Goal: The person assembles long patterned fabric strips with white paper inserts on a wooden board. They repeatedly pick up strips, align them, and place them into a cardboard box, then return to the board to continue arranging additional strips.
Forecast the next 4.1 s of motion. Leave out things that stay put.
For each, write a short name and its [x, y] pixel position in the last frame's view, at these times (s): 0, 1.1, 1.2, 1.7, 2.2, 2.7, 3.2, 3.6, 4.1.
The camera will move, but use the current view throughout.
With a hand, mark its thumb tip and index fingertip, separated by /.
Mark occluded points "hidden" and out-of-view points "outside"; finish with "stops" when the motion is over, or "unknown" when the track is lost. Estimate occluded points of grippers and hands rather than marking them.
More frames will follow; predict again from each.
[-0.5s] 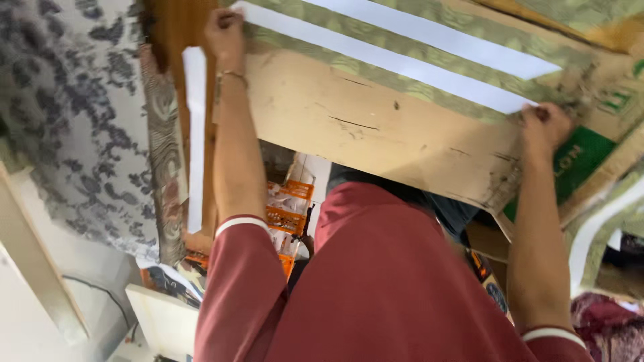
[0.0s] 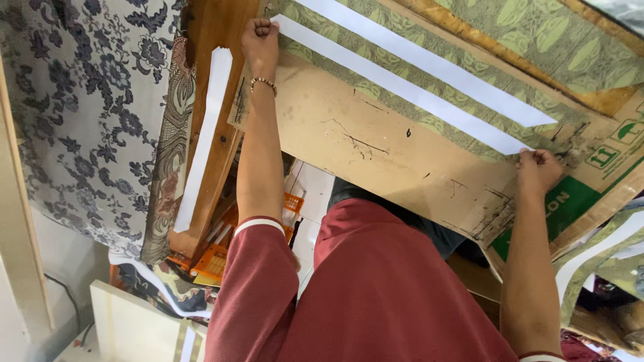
white pointed paper strip: [401, 86] [403, 57] stops
left hand: [275, 25]/[270, 28] [348, 59]/[329, 35] [348, 58]/[328, 33] [342, 57]/[326, 27] [347, 56]/[332, 25] [353, 57]/[340, 25] [352, 55]/[340, 23] [349, 54]/[334, 19] [347, 51]/[330, 18]
right hand: [524, 145]/[526, 150] [477, 150]/[502, 136] [476, 149]/[501, 134] [475, 142]/[500, 129] [482, 139]/[507, 125] [488, 139]/[512, 126] [493, 140]/[518, 127] [494, 136]/[519, 120] [498, 83]/[523, 65]

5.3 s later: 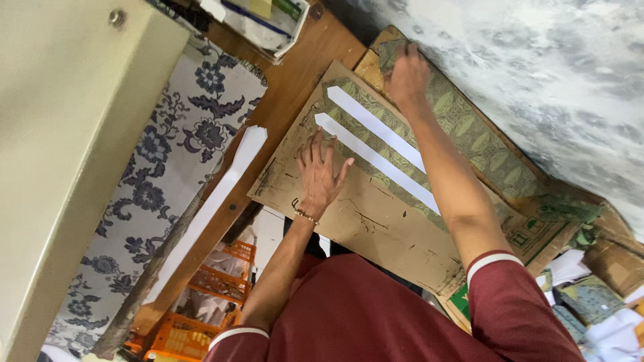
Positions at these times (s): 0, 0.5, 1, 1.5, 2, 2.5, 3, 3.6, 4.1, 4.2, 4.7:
green leaf-patterned fabric strip: [471, 131] [475, 130] [482, 146] [521, 166] outside outside [411, 266] [358, 211] [372, 198] stops
blue patterned fabric strip: hidden [383, 47] [391, 51] [423, 56] [501, 240] stops
left hand: [351, 159]/[333, 136] [353, 158]/[338, 135] [405, 88]/[390, 67] [409, 34]/[406, 24] outside outside [313, 198]/[300, 175] [272, 162]/[264, 150] [277, 139]/[273, 135] [275, 138]/[271, 135] [274, 135]/[269, 132]
right hand: [396, 74]/[401, 49] [396, 56]/[394, 52] [416, 67]/[417, 60] [452, 83]/[458, 80] outside outside [448, 286]/[453, 290] [438, 251]/[444, 245] [451, 244]/[451, 245] stops

